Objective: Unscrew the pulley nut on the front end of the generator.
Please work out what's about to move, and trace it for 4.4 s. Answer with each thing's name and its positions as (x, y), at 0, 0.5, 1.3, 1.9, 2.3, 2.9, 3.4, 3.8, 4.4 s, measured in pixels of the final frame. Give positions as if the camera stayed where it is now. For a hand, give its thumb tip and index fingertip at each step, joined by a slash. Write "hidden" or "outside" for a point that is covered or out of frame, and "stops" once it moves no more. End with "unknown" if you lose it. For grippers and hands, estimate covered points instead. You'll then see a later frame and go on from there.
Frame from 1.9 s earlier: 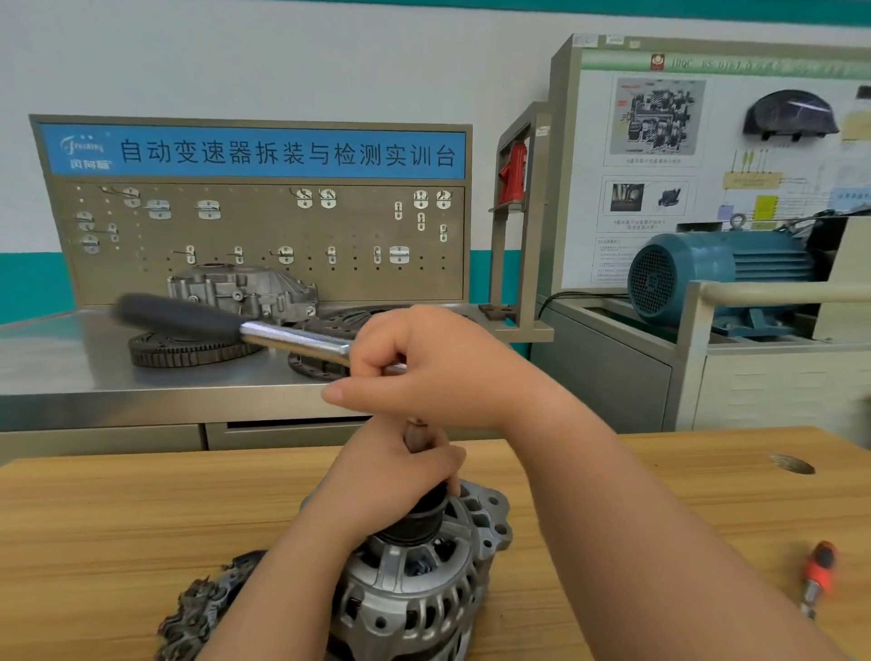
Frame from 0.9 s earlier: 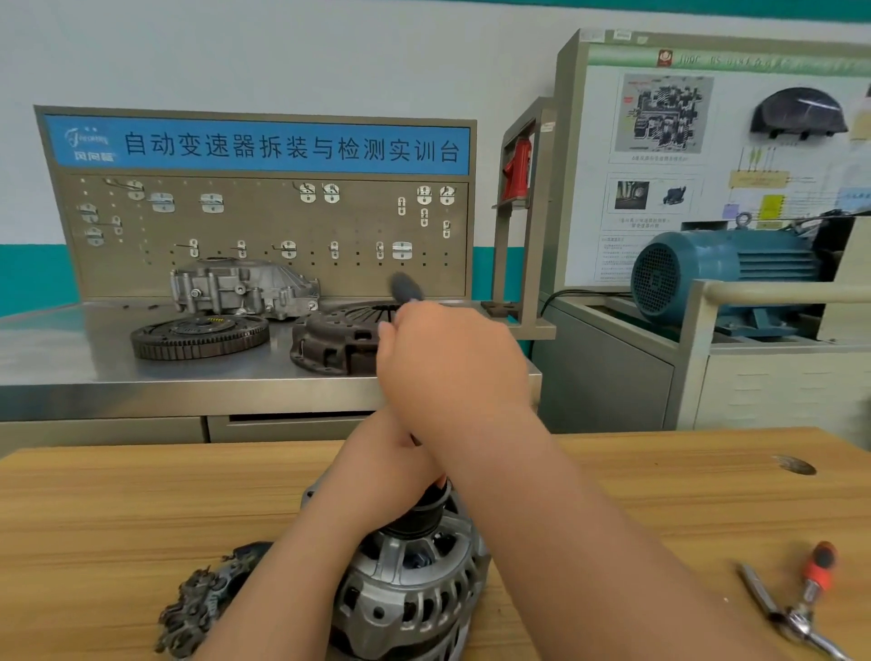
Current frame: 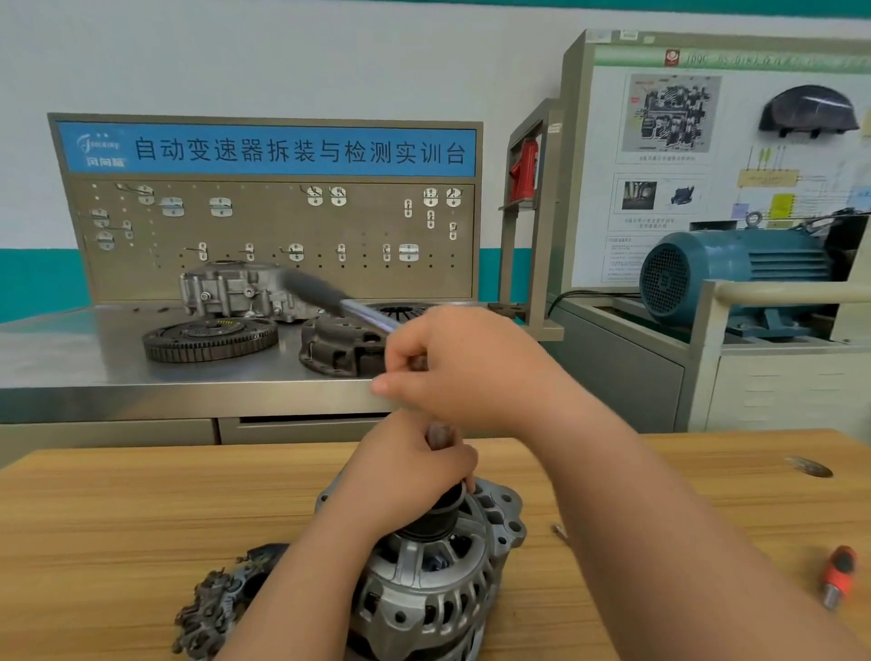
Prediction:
chrome ratchet wrench with black grip and socket: (365, 315) (431, 302) (400, 307) (426, 301) (298, 332) (296, 337) (386, 310) (373, 306) (321, 328)
left hand: (467, 453)/(457, 476) (436, 441)/(429, 474) (469, 443)/(447, 461) (436, 437)/(428, 465) (462, 446)/(459, 478) (466, 444)/(455, 471) (457, 446)/(450, 466) (466, 440)/(450, 472) (459, 438)/(460, 465)
right hand: (368, 373)/(398, 392) (382, 333)/(415, 358) (388, 356)/(419, 367) (405, 338)/(412, 349) (386, 392)/(423, 394) (383, 392)/(418, 395) (389, 361)/(420, 373) (383, 350)/(393, 372) (367, 371)/(406, 390)

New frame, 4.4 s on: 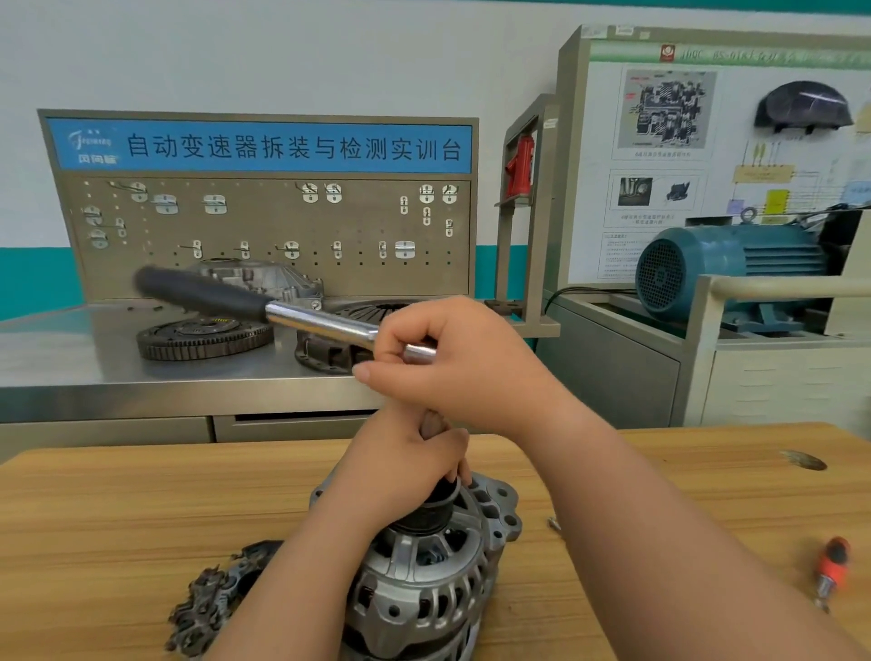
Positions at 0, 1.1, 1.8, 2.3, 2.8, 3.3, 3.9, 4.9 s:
chrome ratchet wrench with black grip and socket: (313, 322) (350, 308) (349, 309) (432, 296) (337, 302) (290, 328) (342, 309) (288, 330)
left hand: (454, 433)/(455, 459) (475, 439)/(462, 448) (462, 441)/(451, 465) (417, 434)/(412, 454) (440, 436)/(446, 463) (464, 435)/(461, 469) (457, 436)/(469, 468) (454, 434)/(448, 471)
right hand: (360, 364)/(399, 383) (351, 360)/(403, 375) (389, 367)/(397, 375) (402, 332)/(398, 336) (367, 359)/(399, 380) (370, 384)/(407, 390) (364, 369)/(409, 378) (361, 374)/(421, 392)

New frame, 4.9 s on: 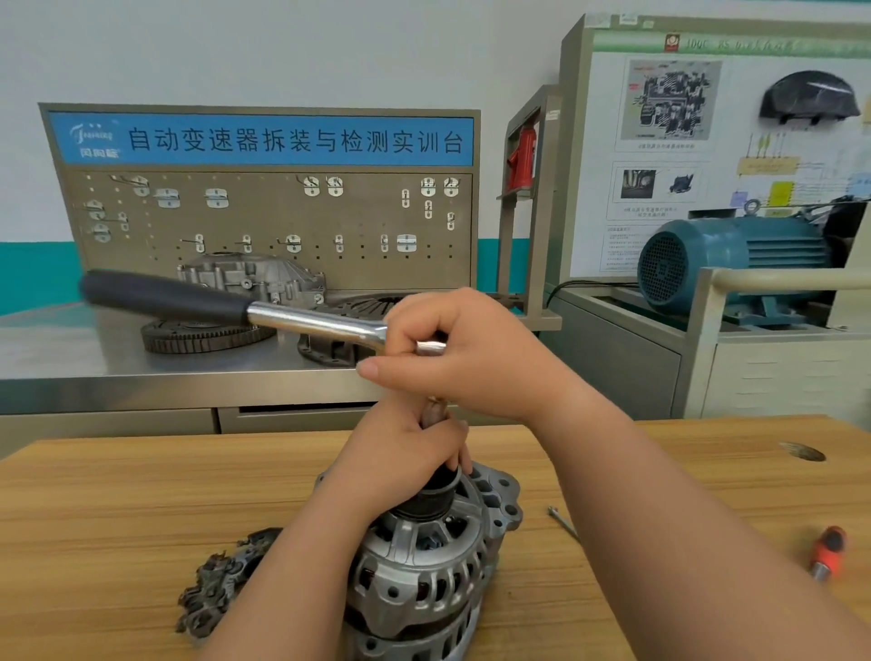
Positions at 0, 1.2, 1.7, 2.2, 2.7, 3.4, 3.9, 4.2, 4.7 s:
chrome ratchet wrench with black grip and socket: (293, 320) (317, 311) (395, 297) (265, 340) (375, 297) (376, 293) (399, 288) (295, 319) (410, 286)
left hand: (455, 423)/(449, 459) (472, 425)/(466, 470) (448, 428)/(451, 474) (461, 430)/(454, 473) (459, 432)/(448, 459) (461, 431)/(449, 465) (465, 424)/(467, 464) (472, 432)/(461, 467) (448, 428)/(474, 461)
right hand: (364, 363)/(422, 381) (381, 341)/(342, 329) (405, 325)/(395, 342) (368, 360)/(382, 390) (352, 352)/(414, 370) (360, 343)/(412, 357) (378, 324)/(403, 340) (379, 376)/(410, 376) (395, 324)/(406, 330)

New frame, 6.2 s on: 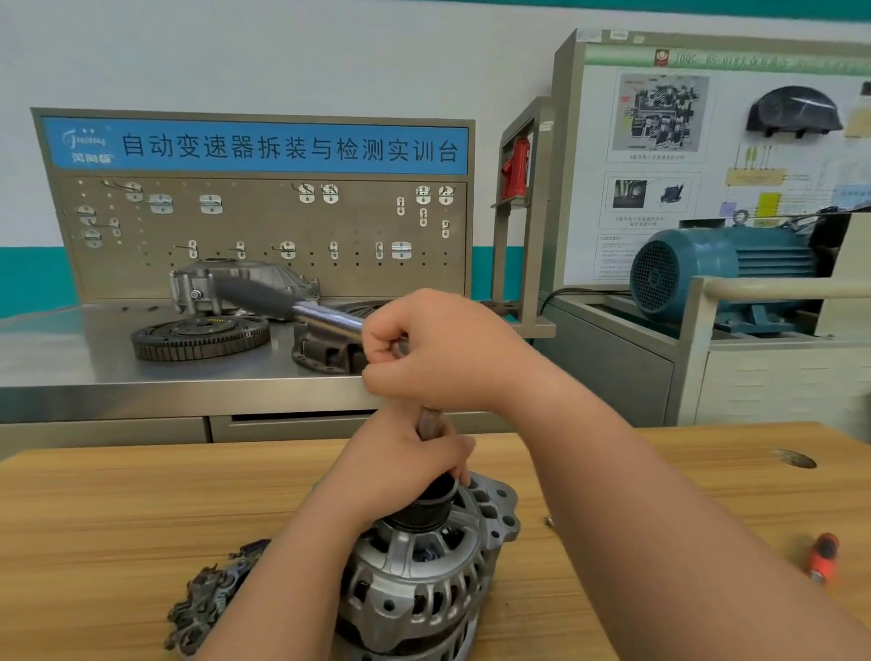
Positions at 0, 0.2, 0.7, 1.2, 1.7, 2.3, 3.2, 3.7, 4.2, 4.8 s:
chrome ratchet wrench with black grip and socket: (329, 316) (300, 322) (294, 328) (385, 301) (383, 296) (344, 307) (380, 298) (396, 293) (311, 319) (293, 324)
left hand: (463, 440)/(454, 469) (457, 430)/(442, 473) (463, 428)/(455, 474) (447, 434)/(452, 466) (433, 433)/(460, 474) (443, 431)/(450, 471) (441, 434)/(457, 473) (421, 432)/(431, 463) (452, 427)/(447, 455) (456, 432)/(443, 475)
right hand: (376, 368)/(396, 372) (377, 371)/(406, 379) (381, 382)/(405, 383) (391, 342)/(402, 355) (384, 331)/(392, 349) (379, 351)/(394, 363) (387, 346)/(399, 356) (394, 330)/(402, 342) (380, 367)/(399, 377) (370, 378)/(413, 385)

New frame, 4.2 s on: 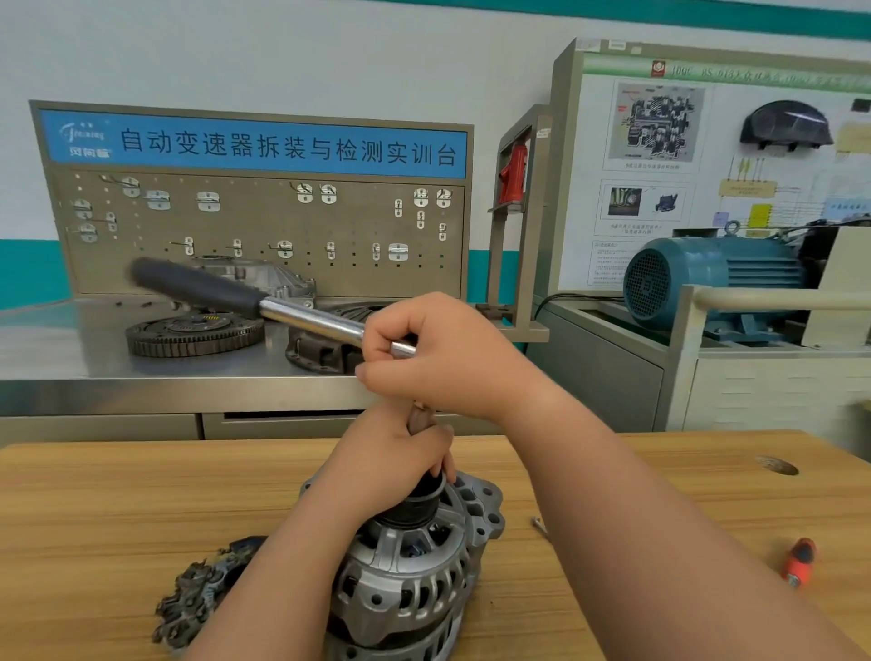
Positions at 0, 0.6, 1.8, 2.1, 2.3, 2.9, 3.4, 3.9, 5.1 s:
chrome ratchet wrench with black grip and socket: (305, 319) (287, 324) (304, 321) (373, 301) (373, 306) (396, 296) (358, 304) (276, 325) (295, 327)
left hand: (441, 428)/(435, 455) (445, 432)/(431, 474) (450, 444)/(441, 473) (426, 430)/(429, 474) (432, 438)/(426, 460) (424, 429)/(416, 454) (419, 430)/(424, 474) (434, 433)/(430, 475) (443, 440)/(434, 467)
right hand: (372, 368)/(390, 377) (362, 378)/(403, 385) (377, 377)/(399, 379) (374, 334)/(382, 348) (377, 348)/(391, 362) (377, 329)/(384, 344) (358, 337)/(373, 358) (352, 369)/(389, 384) (367, 374)/(388, 380)

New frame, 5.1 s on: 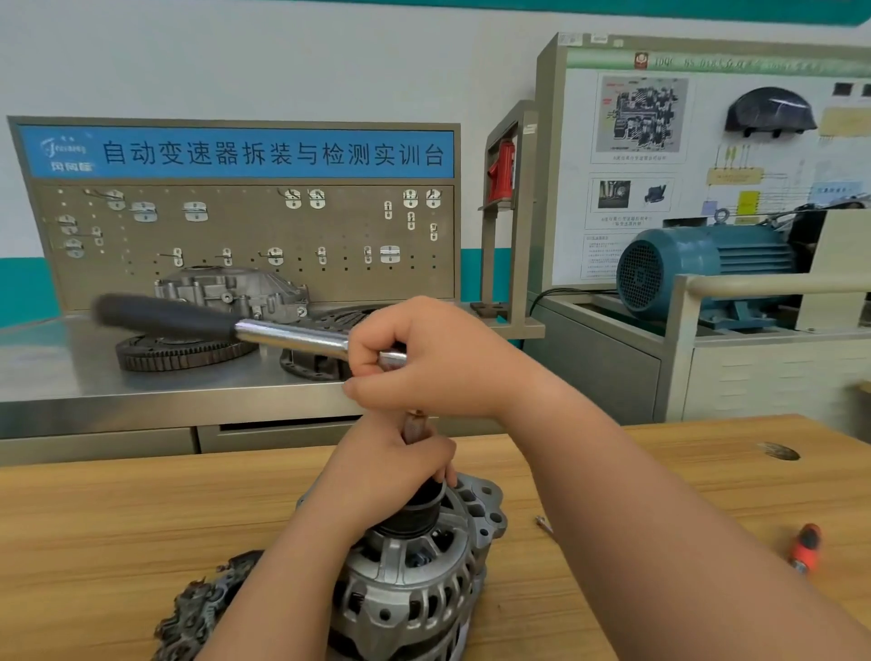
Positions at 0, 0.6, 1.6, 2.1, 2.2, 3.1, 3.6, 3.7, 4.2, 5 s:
chrome ratchet wrench with black grip and socket: (283, 337) (326, 319) (336, 313) (258, 347) (313, 318) (445, 313) (517, 395) (518, 393) (627, 256) (834, 414)
silver hex pulley nut: hidden hidden hidden hidden hidden hidden hidden hidden (608, 517) (619, 557)
left hand: (442, 444)/(434, 473) (446, 442)/(441, 459) (430, 435)/(436, 483) (431, 443)/(428, 474) (429, 438)/(436, 469) (401, 457)/(422, 452) (381, 425)/(399, 429) (368, 378)/(392, 382) (561, 460)/(644, 463) (643, 562)/(663, 551)
right hand: (360, 381)/(382, 387) (361, 367)/(389, 376) (355, 350)/(385, 367) (354, 386)/(388, 389) (361, 363)/(388, 377) (468, 365)/(463, 363) (507, 429)/(531, 410) (516, 428)/(547, 409) (671, 307)/(682, 314) (842, 481)/outside

